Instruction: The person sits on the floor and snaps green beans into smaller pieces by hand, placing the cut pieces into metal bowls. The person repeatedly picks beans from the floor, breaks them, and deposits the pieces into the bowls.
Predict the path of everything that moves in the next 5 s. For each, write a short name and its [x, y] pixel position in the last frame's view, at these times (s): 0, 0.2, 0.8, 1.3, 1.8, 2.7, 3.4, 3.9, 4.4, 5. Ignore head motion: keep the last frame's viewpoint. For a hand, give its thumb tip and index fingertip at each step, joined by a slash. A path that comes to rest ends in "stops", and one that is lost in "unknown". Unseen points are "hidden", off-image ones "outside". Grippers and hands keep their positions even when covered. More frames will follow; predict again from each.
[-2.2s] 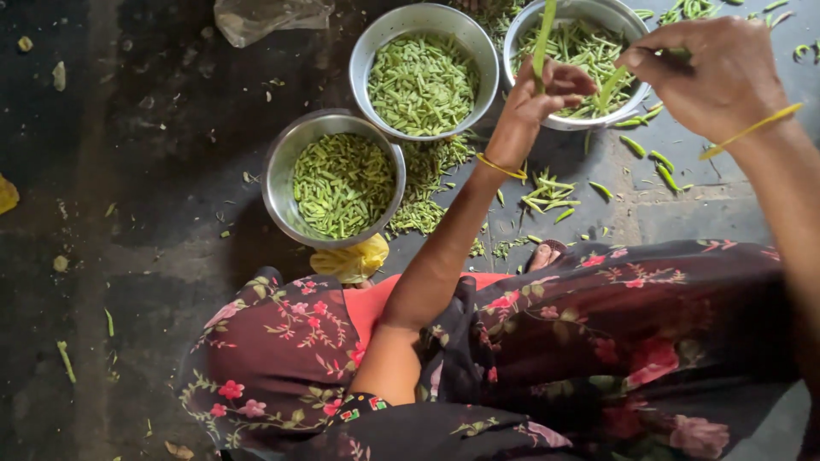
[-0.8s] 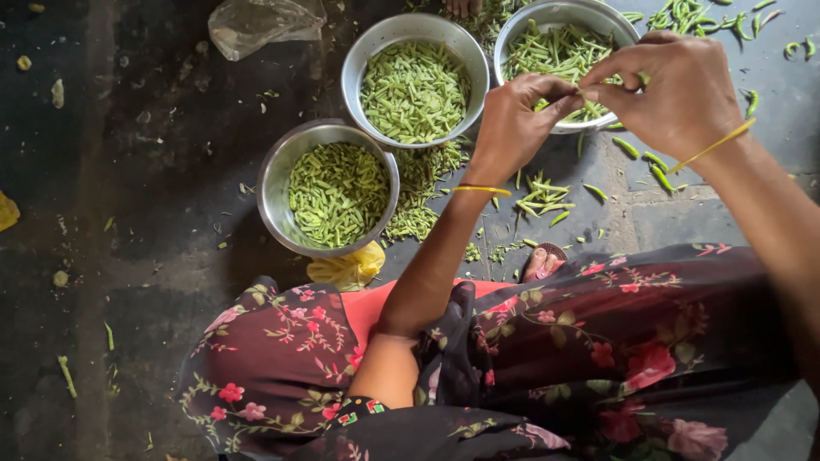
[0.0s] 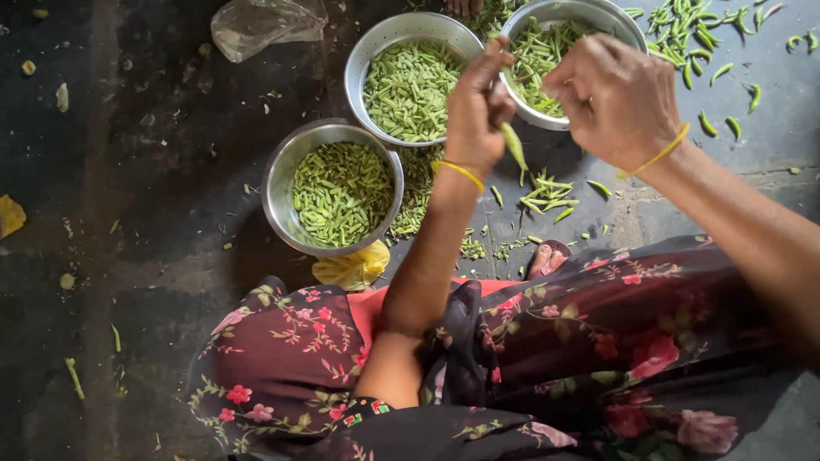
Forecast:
long green beans, small bunch: [510, 134] [491, 143] [565, 83] [543, 151] [526, 160] [502, 138] [498, 160] [524, 155] hidden hidden
handful of snapped bean pieces: hidden hidden hidden hidden [631, 72] hidden hidden hidden [776, 52] hidden
left hand: [494, 49]/[506, 42] [506, 52]/[521, 50] [562, 90]/[562, 76] [556, 67]/[570, 63] [555, 65]/[568, 67] [511, 34]/[533, 31] [554, 84]/[565, 88] [564, 79]/[567, 81] [582, 109]/[580, 101] [564, 107]/[561, 98]
right hand: [554, 87]/[566, 89] [542, 89]/[557, 87] [579, 78]/[599, 78] [585, 45]/[605, 54] [631, 36]/[615, 37] [525, 142]/[547, 128] [575, 83]/[593, 73] [588, 75]/[602, 66] [778, 10]/[764, 37] [617, 62]/[597, 76]

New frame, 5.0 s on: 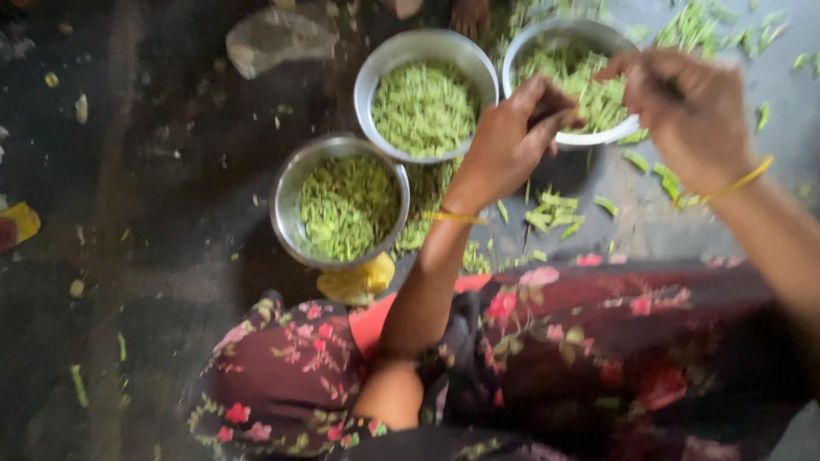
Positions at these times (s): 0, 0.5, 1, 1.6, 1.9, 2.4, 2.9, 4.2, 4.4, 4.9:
long green beans, small bunch: hidden [580, 100] [572, 111] [563, 124] [499, 85] [554, 119] hidden hidden hidden hidden
handful of snapped bean pieces: hidden hidden hidden hidden hidden [653, 98] hidden [347, 169] hidden hidden
left hand: [574, 114]/[571, 105] [578, 109]/[558, 106] [583, 104]/[577, 92] [556, 69]/[576, 80] [501, 44]/[518, 43] [576, 86]/[576, 69] [580, 107]/[583, 91] [626, 108]/[624, 102] [571, 75]/[592, 71] [603, 76]/[613, 82]
right hand: [627, 70]/[607, 84] [595, 102]/[594, 87] [607, 104]/[621, 113] [593, 90]/[597, 104] [531, 178]/[548, 172] [584, 98]/[614, 90] [606, 106]/[618, 97] [384, 73]/[369, 82] [463, 90]/[451, 67] [620, 84]/[625, 69]

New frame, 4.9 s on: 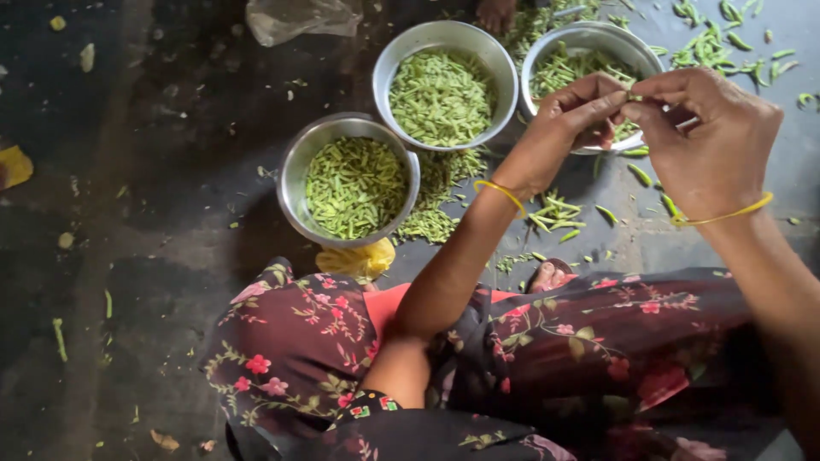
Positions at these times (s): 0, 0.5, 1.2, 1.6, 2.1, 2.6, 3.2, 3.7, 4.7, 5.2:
green bean pod: [632, 97] [619, 129] [649, 155] [646, 137] [642, 116] [638, 111] [613, 83] [593, 60] [628, 123] [731, 117]
left hand: [615, 98]/[623, 104] [609, 85]/[624, 84] [631, 150]/[652, 123] [626, 146]/[638, 126] [624, 117]/[637, 113] [622, 111]/[638, 111] [609, 108]/[623, 106] [580, 73]/[597, 42] [609, 122]/[626, 128] [536, 181]/[548, 179]
right hand: [635, 106]/[642, 93] [644, 150]/[643, 149] [664, 146]/[658, 128] [662, 150]/[673, 141] [672, 124]/[673, 125] [727, 87]/[708, 95] [642, 129]/[648, 132] [577, 156]/[593, 142] [661, 128]/[654, 125] [754, 109]/[744, 119]

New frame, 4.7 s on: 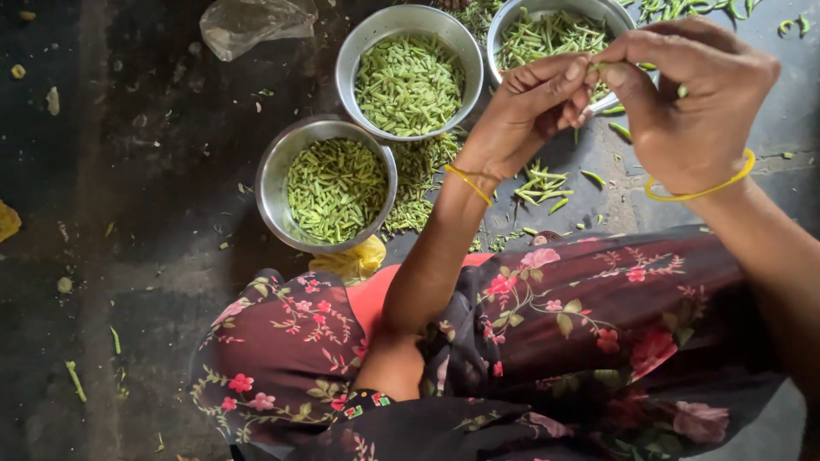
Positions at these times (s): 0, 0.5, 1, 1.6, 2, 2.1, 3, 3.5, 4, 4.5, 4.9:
green bean pod: [593, 69] [700, 44] hidden hidden hidden hidden hidden hidden hidden hidden hidden
short green bean pod: hidden [493, 186] [493, 186] [498, 172] [597, 89] [601, 99] [566, 71] [544, 54] [551, 59] [557, 63] [575, 37]
left hand: [575, 71]/[594, 75] [520, 148]/[532, 144] [492, 162]/[490, 154] [494, 176]/[492, 167] [575, 112]/[580, 98] [575, 104]/[581, 91] [537, 77]/[534, 58] [532, 67]/[535, 49] [539, 73]/[539, 58] [542, 80]/[543, 65] [548, 61]/[564, 55]
right hand: [627, 67]/[618, 65] [723, 31]/[713, 44] [709, 133]/[692, 137] [631, 132]/[619, 140] [604, 88]/[605, 89] [606, 87]/[605, 86] [561, 67]/[568, 62] [549, 63]/[556, 72] [567, 78]/[573, 67] [568, 71]/[574, 74] [577, 44]/[579, 45]

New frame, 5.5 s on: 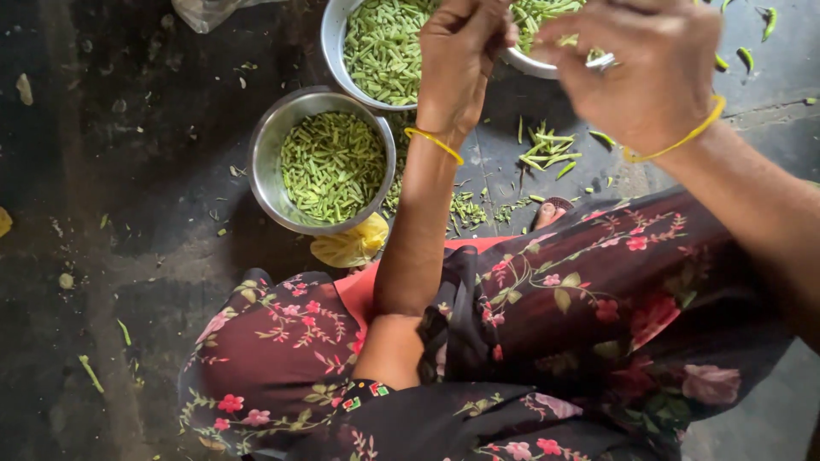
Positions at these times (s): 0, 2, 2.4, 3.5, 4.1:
handful of green beans: hidden [545, 129] [540, 130] [560, 19] [546, 27]
left hand: outside/[503, 4] [520, 156]/[531, 135] [524, 149]/[530, 145] [576, 42]/[585, 38] [577, 29]/[583, 42]
right hand: [539, 61]/[547, 53] [814, 79]/[788, 100] [744, 70]/[723, 112] [643, 16]/[631, 23] [611, 49]/[615, 37]

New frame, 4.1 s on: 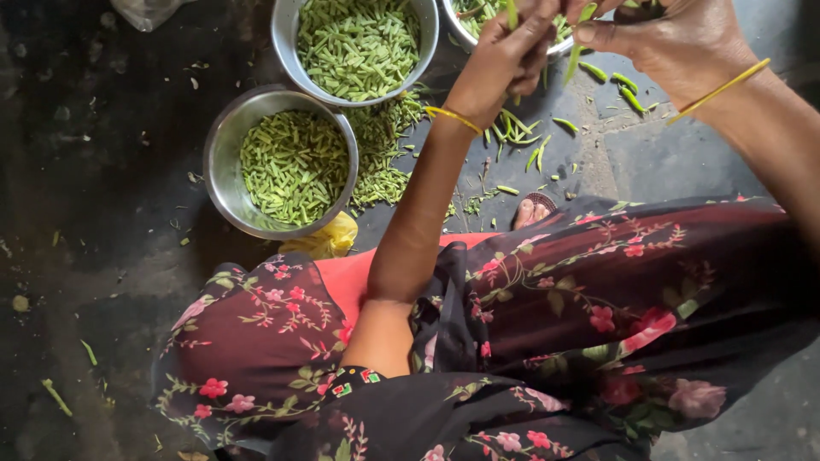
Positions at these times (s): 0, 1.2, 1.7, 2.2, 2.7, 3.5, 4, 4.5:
handful of green beans: [512, 18] [556, 56] [514, 45] [515, 36] [483, 20] [494, 38] [548, 39] [538, 57]
left hand: [543, 18]/[550, 32] [555, 13]/[568, 4] [529, 2]/outside [541, 33]/[552, 10] [559, 5]/[569, 1] [551, 47]/[543, 34] [553, 36]/[558, 16] outside/[553, 8]
right hand: [579, 34]/[582, 21] [608, 3]/[603, 4] [555, 45]/[585, 35] [576, 30]/[592, 17] [584, 3]/[580, 15] [555, 39]/[558, 43] [595, 31]/[612, 41] outside/[661, 2]

